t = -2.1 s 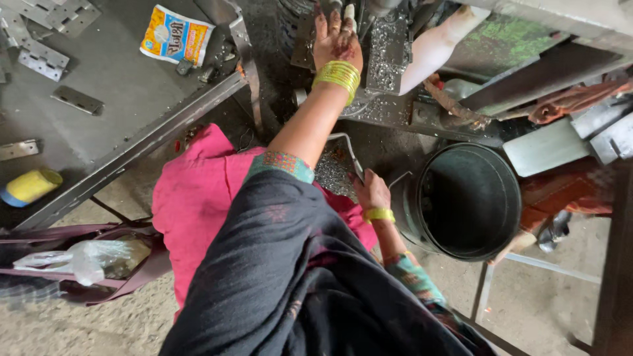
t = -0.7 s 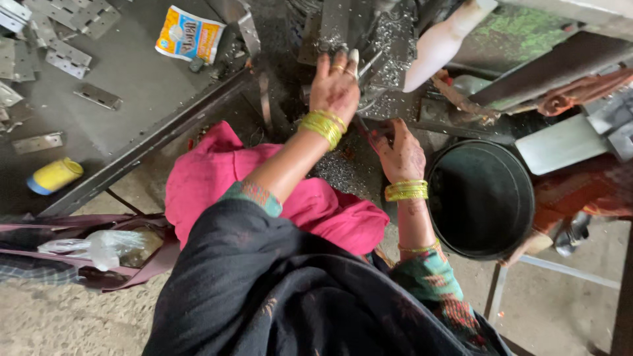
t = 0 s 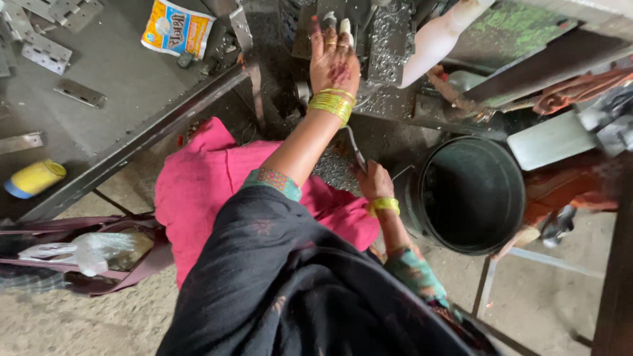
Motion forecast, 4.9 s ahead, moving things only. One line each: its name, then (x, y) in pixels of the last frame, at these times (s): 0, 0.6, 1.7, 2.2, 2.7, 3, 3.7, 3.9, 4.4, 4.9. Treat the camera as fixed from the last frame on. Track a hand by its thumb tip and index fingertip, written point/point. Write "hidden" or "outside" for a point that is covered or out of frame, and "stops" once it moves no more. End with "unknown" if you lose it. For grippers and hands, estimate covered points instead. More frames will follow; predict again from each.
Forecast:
bent metal lever handle: (355, 149) (356, 139) (358, 135) (347, 124) (383, 112) (383, 112) (360, 134) (354, 150) (353, 148) (359, 135)
steel hinge: (341, 18) (344, 5) (200, 64) hidden hidden hidden hidden hidden hidden hidden
steel hinge: (80, 93) (80, 93) (80, 93) (123, 69) (321, 117) (331, 72) (350, 28) (350, 27) hidden hidden
left hand: (346, 51)/(343, 25) (349, 46)/(343, 22) (197, 69)/(193, 55) (127, 77)/(101, 53) (321, 122)/(323, 103) (330, 80)/(322, 63) (346, 64)/(343, 46) (349, 52)/(347, 32) (348, 49)/(346, 31) (347, 37)/(346, 9)
right hand: (351, 166)/(365, 172) (357, 163)/(370, 168) (382, 144)/(391, 133) (359, 128)/(364, 117) (324, 137)/(330, 110) (349, 111)/(367, 82) (365, 160)/(376, 156) (351, 170)/(364, 177) (355, 169)/(368, 173) (360, 167)/(369, 169)

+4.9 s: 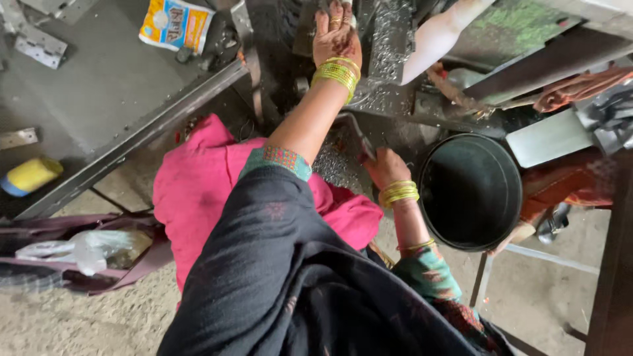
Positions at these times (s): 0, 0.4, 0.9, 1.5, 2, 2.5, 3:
steel hinge: hidden hidden (372, 27) (350, 22) (348, 17) (341, 1) (341, 3)
left hand: (347, 32)/(346, 4) (345, 32)/(344, 22) (355, 59)/(359, 40) (342, 62)/(343, 40) (339, 56)/(345, 36) (342, 43)/(336, 23) (343, 48)/(347, 36)
right hand: (358, 164)/(368, 166) (364, 158)/(377, 152) (373, 130)/(384, 115) (369, 139)/(376, 128) (363, 158)/(373, 161) (358, 162)/(367, 165) (352, 161)/(365, 163)

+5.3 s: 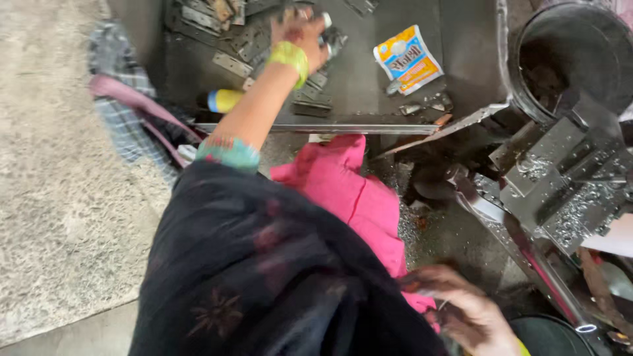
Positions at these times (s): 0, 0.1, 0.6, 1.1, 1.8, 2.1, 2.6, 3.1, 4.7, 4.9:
bent metal lever handle: (529, 252) (529, 252) (529, 252) (529, 252) (511, 244) (488, 254) (450, 244) (446, 241) (464, 240) (465, 244)
bunch of steel hinges: (321, 54) (307, 74) (317, 87) (314, 105) stops
steel hinge: hidden hidden hidden (365, 16) (525, 170) (568, 155) (565, 161) (560, 163) (563, 139) (570, 141)
left hand: (324, 45)/(319, 12) (300, 45)/(297, 18) (316, 59)/(304, 38) outside/(370, 1) (515, 166)/(543, 145) (494, 199)/(503, 188) (510, 170)/(522, 153) (510, 173)/(523, 155) (541, 159)/(556, 138) (535, 161)/(557, 143)
right hand: (434, 320)/(424, 296) (406, 342)/(391, 332) (414, 259)/(414, 241) (441, 257)/(447, 234) (527, 283)/(538, 275) (489, 283)/(498, 279) (439, 261)/(445, 273) (432, 261)/(436, 270) (450, 264)/(458, 276) (455, 267)/(462, 277)

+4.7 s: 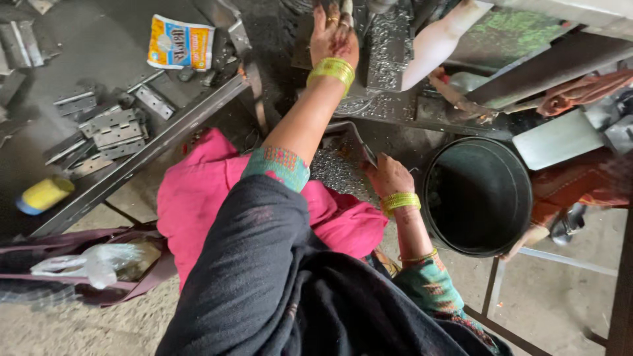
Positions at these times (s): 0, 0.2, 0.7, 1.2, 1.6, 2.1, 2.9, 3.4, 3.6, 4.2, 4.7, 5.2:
bent metal lever handle: (359, 139) (359, 141) (356, 149) (357, 145) (359, 140) (367, 128) (359, 138) (357, 142) (355, 149) (358, 143) (362, 133) (364, 128)
steel hinge: (346, 10) (350, 8) hidden hidden hidden (369, 39) (351, 25) (345, 8) (343, 22) (342, 7) (278, 71) hidden
steel hinge: (143, 80) (143, 80) (143, 80) (143, 80) (143, 80) (143, 80) (143, 80) (143, 80) (143, 80) (143, 80) (143, 80) (159, 68)
left hand: (349, 36)/(346, 13) (346, 41)/(349, 16) (343, 36)/(343, 16) (335, 25)/(343, 1) (339, 59)/(346, 37) (353, 71)/(359, 57) (339, 60)/(341, 37) (344, 46)/(345, 24) (342, 56)/(342, 39) (332, 34)/(338, 12) (266, 71)/(268, 60) (155, 66)/(146, 50)
right hand: (361, 165)/(376, 168) (363, 164)/(377, 167) (357, 173)/(371, 177) (357, 171)/(371, 176) (369, 161)/(382, 156) (381, 133)/(387, 122) (368, 160)/(375, 156) (360, 167)/(374, 171) (355, 169)/(368, 173) (362, 169)/(374, 173) (368, 160)/(382, 160) (374, 152)/(379, 144)

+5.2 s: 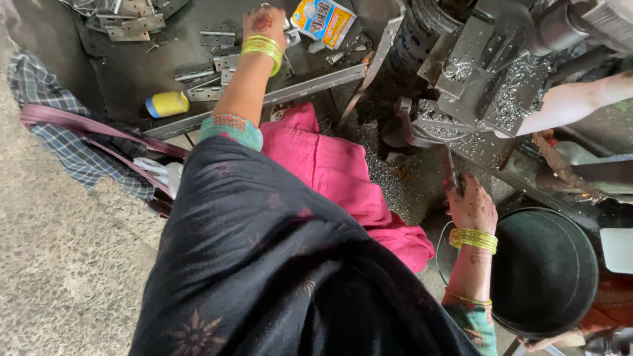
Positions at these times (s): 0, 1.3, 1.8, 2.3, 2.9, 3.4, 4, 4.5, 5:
bent metal lever handle: (450, 160) (449, 165) (425, 180) (429, 174) (434, 171) (442, 167) (462, 171) (461, 168) (428, 176)
steel hinge: (290, 36) (498, 55) (495, 63) (490, 58) (492, 41) (493, 38) (505, 69) (486, 70) (486, 64)
left hand: (284, 33)/(283, 16) (455, 113)/(464, 93) (465, 91)/(472, 71) (462, 90)/(468, 72) (460, 82)/(475, 62) (461, 85)/(468, 69) (475, 97)/(476, 93) (453, 110)/(458, 92) (463, 89)/(471, 72)
right hand: (450, 186)/(457, 181) (442, 186)/(451, 180) (414, 198)/(423, 207) (420, 199)/(431, 205) (425, 197)/(434, 205) (445, 190)/(468, 186) (477, 170)/(486, 162) (476, 172)/(483, 165) (420, 198)/(429, 205)

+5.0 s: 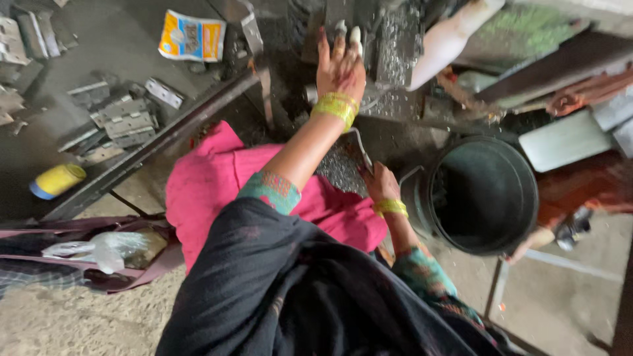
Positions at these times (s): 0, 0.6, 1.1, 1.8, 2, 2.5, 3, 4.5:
bent metal lever handle: (361, 147) (366, 135) (366, 141) (364, 139) (368, 131) (387, 109) (387, 109) (371, 133)
steel hinge: (360, 28) (355, 4) (344, 1) hidden hidden hidden hidden hidden
steel hinge: (164, 94) (164, 94) (164, 94) (174, 83) (176, 80) (261, 98) (332, 115) (363, 26)
left hand: (355, 57)/(356, 39) (354, 47)/(352, 41) (353, 42)/(354, 19) (180, 80)/(177, 67) (167, 84)/(172, 61) (250, 102)/(257, 83) (334, 113)/(337, 103) (351, 57)/(343, 36)
right hand: (364, 170)/(375, 173) (369, 167)/(380, 169) (368, 167)/(378, 169) (367, 166)/(380, 171) (374, 152)/(391, 149) (304, 137)/(310, 107) (341, 128)/(342, 117) (379, 160)/(390, 152)

